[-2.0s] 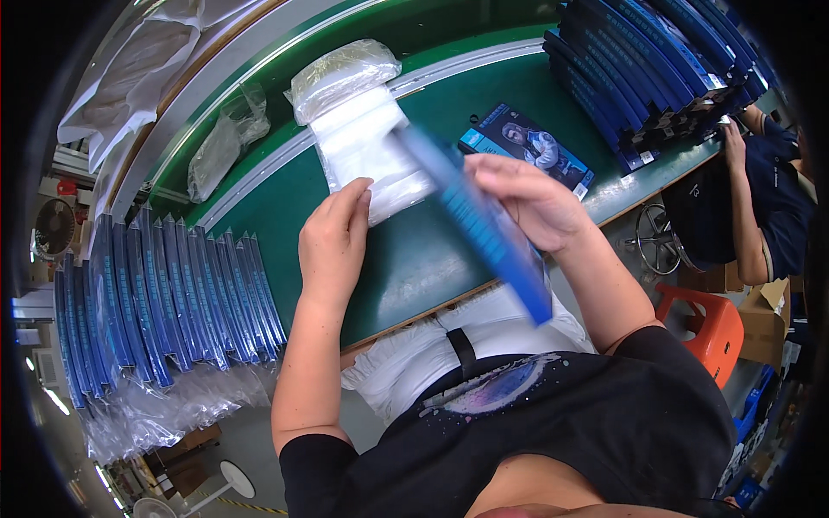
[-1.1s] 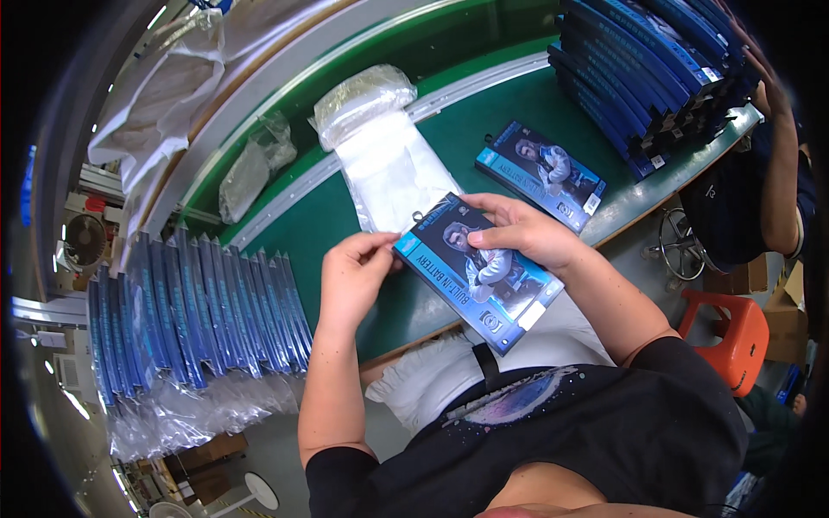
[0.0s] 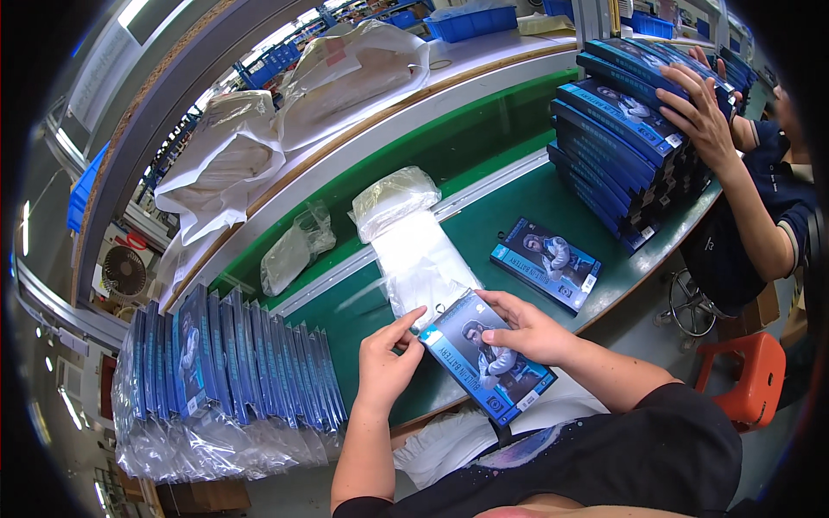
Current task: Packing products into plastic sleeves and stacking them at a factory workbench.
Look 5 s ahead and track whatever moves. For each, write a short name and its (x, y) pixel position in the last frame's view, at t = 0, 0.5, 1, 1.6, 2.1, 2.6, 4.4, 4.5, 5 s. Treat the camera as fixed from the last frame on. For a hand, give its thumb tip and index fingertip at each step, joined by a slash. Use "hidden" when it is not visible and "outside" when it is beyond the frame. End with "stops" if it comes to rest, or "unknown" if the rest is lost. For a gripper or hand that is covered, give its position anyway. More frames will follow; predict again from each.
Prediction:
blue product box: (487, 356) (486, 363) (483, 352) (440, 368) (472, 253) (502, 297) hidden hidden hidden
blue product box: (545, 263) (545, 263) (545, 263) (545, 263) (545, 263) (545, 263) (531, 243) (525, 246) (564, 264)
clear plastic sleeve: (425, 265) (429, 271) (432, 284) (400, 312) (471, 272) (496, 311) hidden hidden hidden
left hand: (414, 344)/(421, 310) (415, 347)/(424, 314) (425, 341)/(417, 328) (383, 326)/(408, 321) (458, 362)/(477, 334) (425, 347)/(431, 325) unknown
right hand: (483, 336)/(473, 299) (485, 340)/(476, 305) (481, 337)/(493, 331) (467, 364)/(462, 344) (520, 309)/(515, 263) (463, 377)/(452, 356) (526, 271)/(546, 224) (529, 265)/(544, 224) (569, 242)/(521, 262)

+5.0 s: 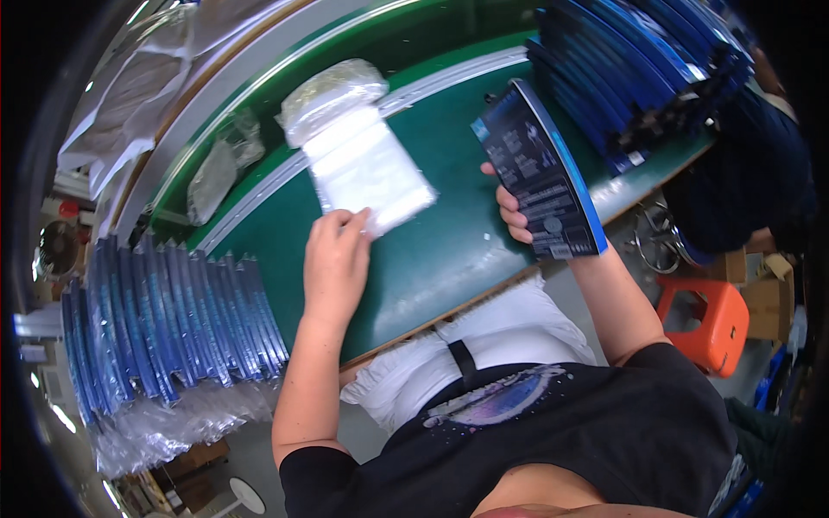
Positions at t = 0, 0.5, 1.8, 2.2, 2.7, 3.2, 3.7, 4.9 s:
blue product box: (540, 175) (455, 248) (409, 244) (343, 243) (520, 220) (387, 248) (235, 363) hidden
clear plastic sleeve: (372, 175) (346, 175) (360, 183) (310, 213) (523, 235) (397, 258) (225, 391) hidden
left hand: (362, 237)/(366, 214) (351, 217)/(352, 205) (337, 228)/(330, 206) (301, 219)/(329, 200) (363, 252)/(388, 242) (303, 315)/(311, 264) (224, 463)/(165, 453) unknown
right hand: (550, 150)/(486, 166) (459, 215)/(429, 192) (405, 227)/(419, 213) (414, 294)/(387, 199) (419, 293)/(408, 282) (447, 227)/(428, 191) (473, 235)/(467, 214) (749, 174)/(746, 142)

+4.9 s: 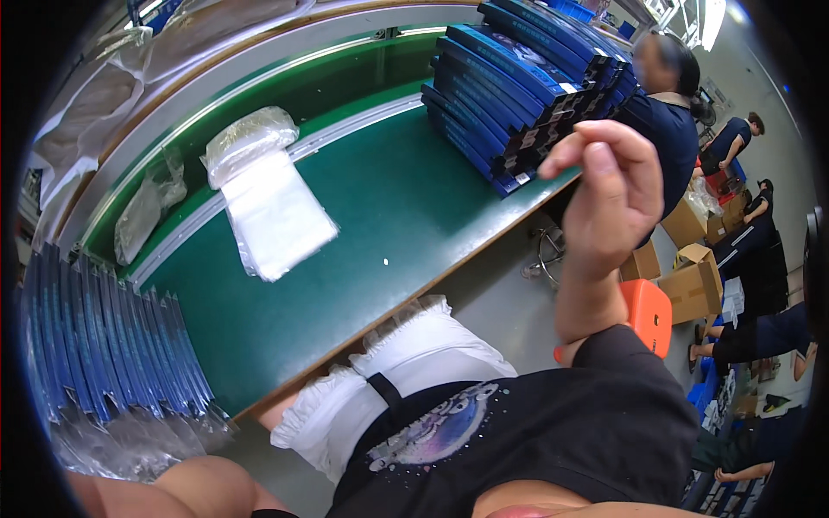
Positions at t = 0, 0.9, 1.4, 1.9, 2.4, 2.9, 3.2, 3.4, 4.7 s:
blue product box: (544, 28) (524, 29) (401, 182) (321, 282) (338, 255) (344, 265) (320, 281) (286, 260) hidden
clear plastic sleeve: (278, 218) (278, 218) (278, 218) (265, 200) (256, 207) (260, 219) (260, 226) (243, 228) hidden
right hand: (595, 143)/(588, 120) (508, 41)/(524, 13) (404, 160)/(366, 186) (316, 248)/(289, 245) (330, 231)/(316, 205) (340, 236)/(345, 228) (334, 274)/(333, 267) (344, 305)/(322, 204) (390, 222)/(370, 201)

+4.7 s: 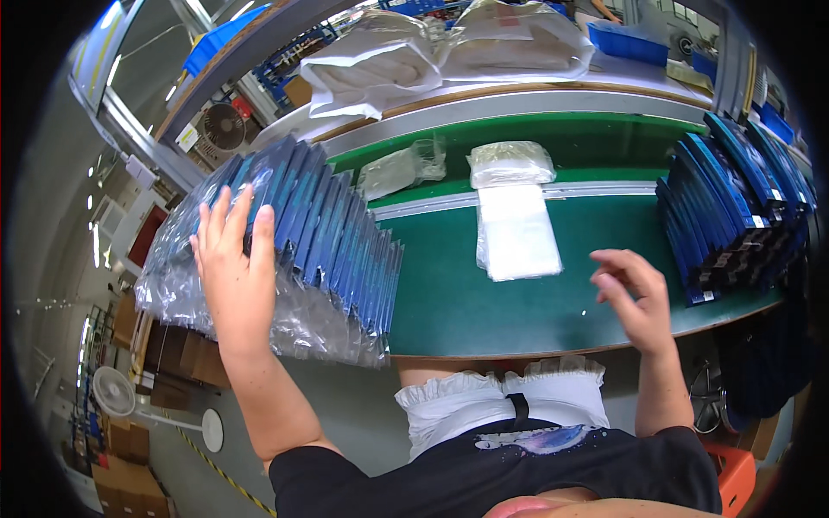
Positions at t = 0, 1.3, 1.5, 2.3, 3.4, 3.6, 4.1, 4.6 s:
blue product box: (721, 179) (715, 171) (712, 181) (546, 304) (505, 279) (543, 205) (574, 281) (346, 207)
clear plastic sleeve: (518, 233) (518, 233) (523, 233) (516, 222) (466, 235) (544, 228) (559, 287) (343, 204)
left hand: (269, 214)/(243, 188) (505, 257)/(511, 249) (501, 253)/(505, 244) (486, 249)/(491, 246) (486, 245)/(503, 243) (548, 288)/(563, 280) (497, 311)/(514, 295) (297, 310)/(267, 261)
right hand: (606, 279)/(599, 258) (705, 183)/(723, 150) (698, 180)/(695, 131) (550, 276)/(540, 261) (539, 341)/(548, 263) (573, 285)/(583, 222) (538, 329)/(532, 291) (590, 278)/(587, 276)

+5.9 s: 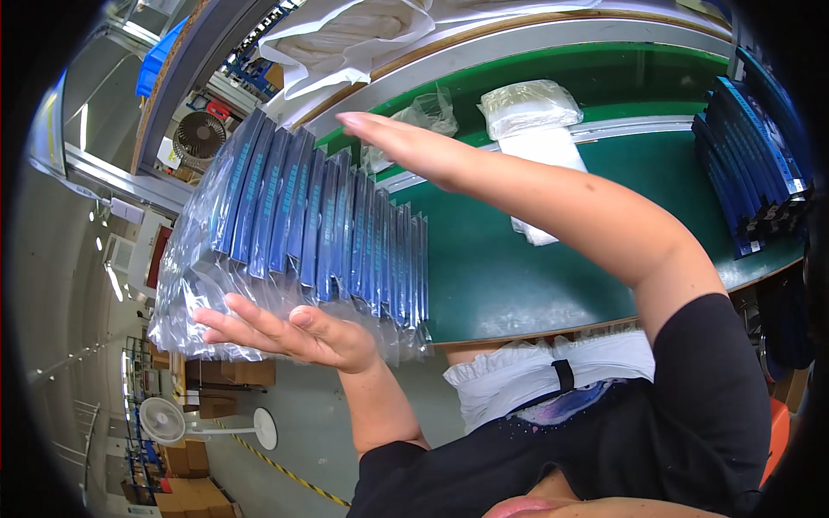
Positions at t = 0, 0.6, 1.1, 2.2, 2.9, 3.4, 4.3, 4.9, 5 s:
blue product box: hidden hidden hidden hidden (648, 239) (584, 268) (567, 255) (636, 222) (643, 255)
clear plastic sleeve: (544, 155) (544, 155) (544, 155) (544, 155) (559, 189) (556, 169) (537, 189) (628, 237) (634, 261)
left hand: (292, 317)/(227, 288) (271, 309)/(208, 279) (279, 284)/(221, 253) (530, 238)/(541, 224) (543, 211)/(548, 203) (525, 211)/(528, 203) (524, 209)/(524, 197) (547, 240)/(594, 255) (532, 232)/(578, 260)
right hand: (356, 113)/(344, 115) (308, 90)/(305, 132) (325, 120)/(335, 159) unknown

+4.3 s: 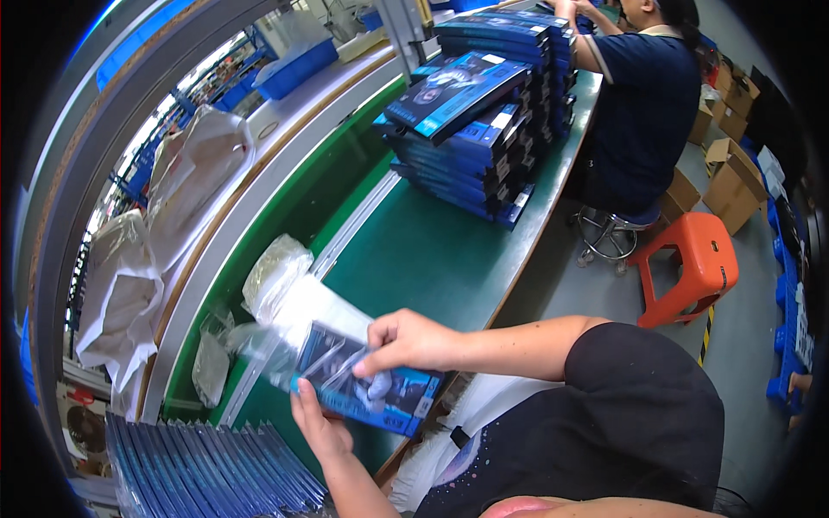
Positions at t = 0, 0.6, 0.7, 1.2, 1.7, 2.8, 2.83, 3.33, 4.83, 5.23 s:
blue product box: (367, 378) (383, 347) (415, 354) (310, 436) (287, 429) stops
blue product box: (456, 95) (456, 95) (456, 95) (456, 95) (331, 290) (399, 394) (395, 395) (396, 376) (382, 359) (302, 426)
clear plastic sleeve: (304, 356) (374, 359) (400, 365) (314, 442) (291, 436) stops
clear plastic sleeve: (330, 311) (330, 311) (330, 311) (330, 311) (330, 311) (324, 329) (322, 330) (318, 331) (378, 370) (308, 433)
left hand: (307, 378)/(307, 363) (320, 402)/(368, 375) (309, 404)/(359, 389) (346, 467)/(298, 439) (338, 394)/(338, 375) (335, 374)/(332, 368) (335, 374)/(331, 368) (331, 388)/(328, 376) (317, 406)/(344, 383) (329, 447)/(290, 430)
right hand: (360, 371)/(383, 363) (363, 360)/(338, 365) (354, 403)/(342, 410) (407, 196)/(368, 123) (375, 300)/(361, 287) (387, 367)/(365, 355) (384, 369)/(363, 355) (384, 359)/(369, 335) (365, 442)/(337, 431) (401, 145)/(400, 96)

